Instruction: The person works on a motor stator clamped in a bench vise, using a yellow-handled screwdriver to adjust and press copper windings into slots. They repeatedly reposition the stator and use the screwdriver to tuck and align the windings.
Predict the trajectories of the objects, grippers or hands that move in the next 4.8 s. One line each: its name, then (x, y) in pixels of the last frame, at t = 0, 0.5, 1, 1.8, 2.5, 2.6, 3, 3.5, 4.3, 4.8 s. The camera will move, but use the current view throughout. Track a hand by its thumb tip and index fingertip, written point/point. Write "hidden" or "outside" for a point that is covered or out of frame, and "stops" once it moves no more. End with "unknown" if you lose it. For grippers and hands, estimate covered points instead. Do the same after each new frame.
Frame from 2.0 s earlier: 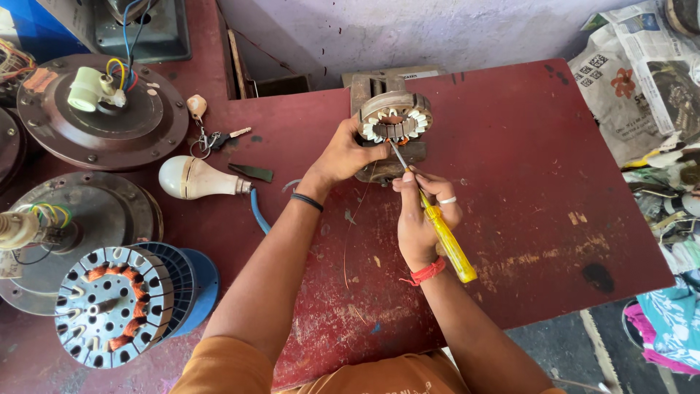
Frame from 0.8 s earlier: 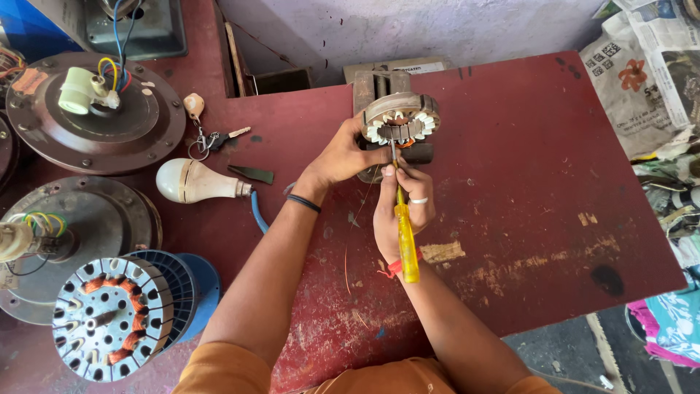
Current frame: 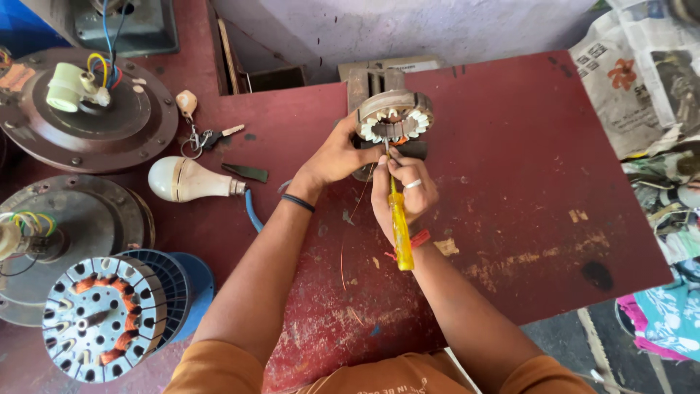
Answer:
yellow-handled screwdriver: (397, 208) (486, 184) (452, 195) (465, 199) stops
thin copper wire strand: (345, 232) (345, 232) (345, 232) (345, 232) hidden hidden hidden hidden (389, 221) (391, 230)
left hand: (386, 152)/(392, 115) (392, 147)/(385, 95) (402, 146)/(397, 113) (392, 171)/(367, 108) (375, 287)/(380, 274) (376, 286)/(376, 269) (385, 236)/(382, 216) (393, 215)/(394, 202) (383, 292)/(386, 278) (398, 301)/(402, 314)
right hand: (383, 156)/(392, 167) (460, 191)/(466, 190) (443, 185)/(455, 173) (400, 147)/(406, 109) (406, 145)/(416, 110) (404, 147)/(413, 104) (404, 145)/(406, 108) (402, 146)/(406, 111) (398, 184)/(399, 163) (392, 176)/(393, 164)

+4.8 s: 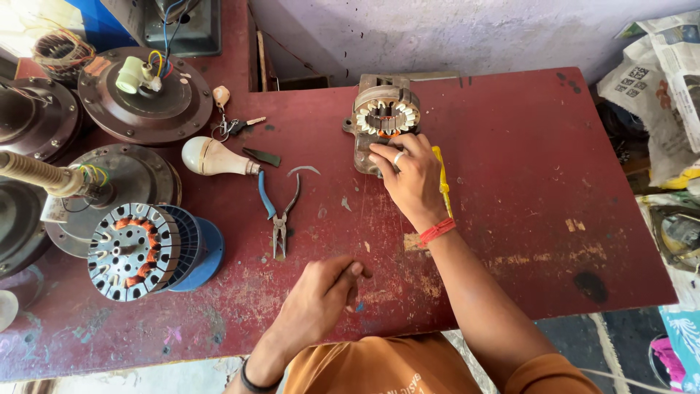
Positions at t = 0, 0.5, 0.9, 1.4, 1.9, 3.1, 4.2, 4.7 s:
thin copper wire strand: (370, 208) (375, 149) (377, 136) (382, 139) (395, 212) (392, 210) (378, 165) (375, 177)
left hand: (359, 263)/(365, 279) (332, 156)/(307, 130) (371, 126)/(366, 146) (371, 127)/(374, 150) (369, 129)/(380, 155) (374, 138)/(377, 164) (377, 172)/(371, 188) (371, 180)/(355, 195)
right hand: (373, 158)/(373, 146) (376, 149)/(381, 145) (388, 136)/(393, 137) (393, 133)/(398, 130) (407, 134)/(410, 103) (398, 138)/(400, 111) (389, 139)/(389, 117) (388, 139)/(387, 118)

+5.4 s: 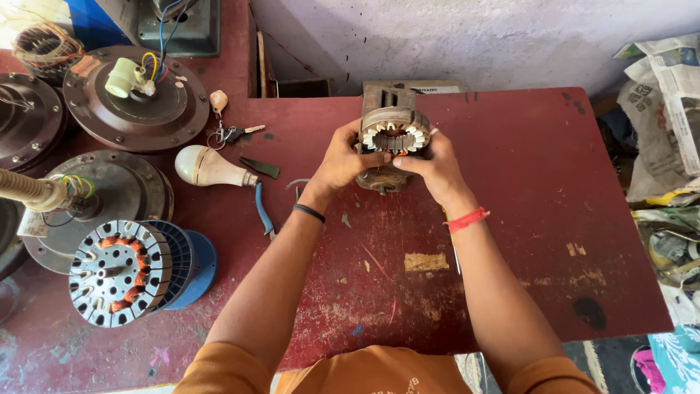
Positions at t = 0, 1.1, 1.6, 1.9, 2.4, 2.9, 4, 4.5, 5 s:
thin copper wire strand: (377, 263) (378, 173) (388, 173) (385, 173) (362, 220) (380, 201) (386, 271) stops
left hand: (390, 157)/(390, 126) (366, 151)/(386, 130) (354, 140)/(380, 135) (369, 158)/(380, 119) (398, 158)/(399, 129) (400, 160)/(398, 131) (396, 158)/(393, 123) stops
right hand: (398, 162)/(402, 127) (372, 175)/(381, 174) (384, 179)/(389, 172) (384, 179)/(386, 173) (380, 182)/(380, 176) (379, 210)/(378, 204) (403, 156)/(410, 108) (404, 158)/(412, 124) (404, 153)/(414, 127)

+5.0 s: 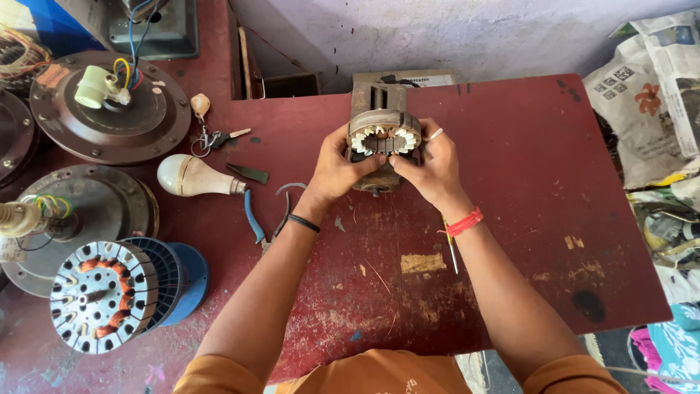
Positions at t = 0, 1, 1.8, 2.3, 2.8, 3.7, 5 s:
thin copper wire strand: (380, 278) (380, 278) (378, 273) (368, 232) (372, 192) (370, 188) (354, 267)
left hand: (384, 159)/(381, 128) (388, 161)/(382, 127) (379, 173)/(364, 115) (367, 273)/(374, 261) (351, 238)/(369, 240) (340, 187)/(352, 182) (375, 157)/(372, 184)
right hand: (394, 158)/(403, 131) (394, 154)/(404, 135) (376, 198)/(371, 184) (371, 190)/(368, 174) (368, 189)/(370, 181) (377, 185)/(381, 182) (397, 166)/(400, 172)

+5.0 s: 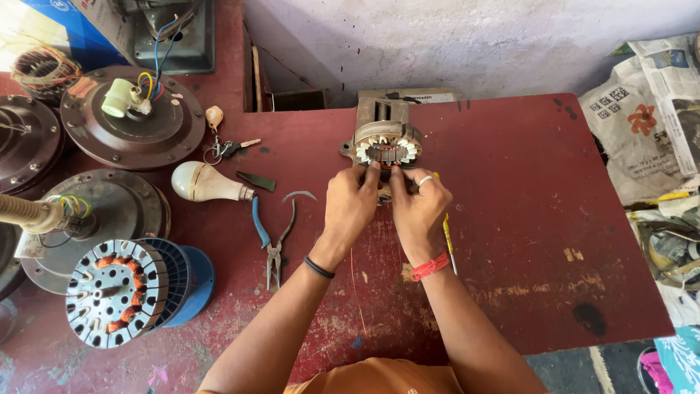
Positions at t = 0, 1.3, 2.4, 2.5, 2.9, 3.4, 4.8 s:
thin copper wire strand: (354, 268) (359, 288) (373, 190) (372, 190) (366, 198) (365, 201) (333, 267)
left hand: (375, 162)/(372, 188) (377, 166)/(375, 193) (372, 192)/(369, 216) (372, 192)/(368, 213) (370, 197)/(365, 216) (368, 200)/(366, 220) (392, 169)/(388, 140)
right hand: (396, 171)/(400, 176) (395, 174)/(395, 148) (398, 173)/(394, 148) (399, 172)/(394, 150) (403, 172)/(398, 156) (400, 171)/(394, 154) (401, 165)/(409, 144)

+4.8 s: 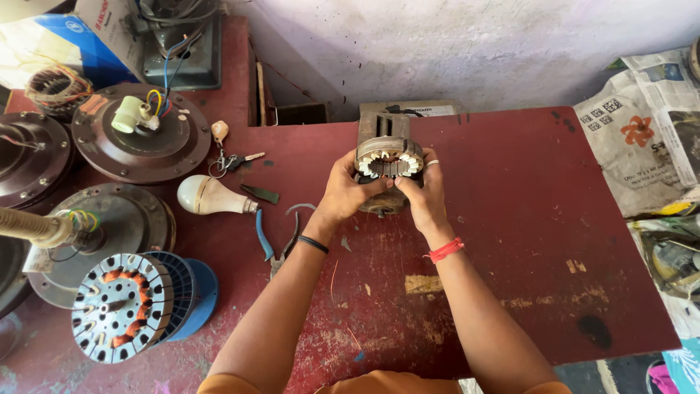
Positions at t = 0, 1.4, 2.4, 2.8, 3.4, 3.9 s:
yellow-handled screwdriver: hidden (444, 222) (407, 63) (388, 61) (381, 61) (376, 62)
right hand: (400, 177)/(407, 156) (444, 228)/(444, 223) (399, 93)/(409, 79) (386, 93)/(387, 85) (382, 94)/(384, 86) (378, 97)/(380, 89)

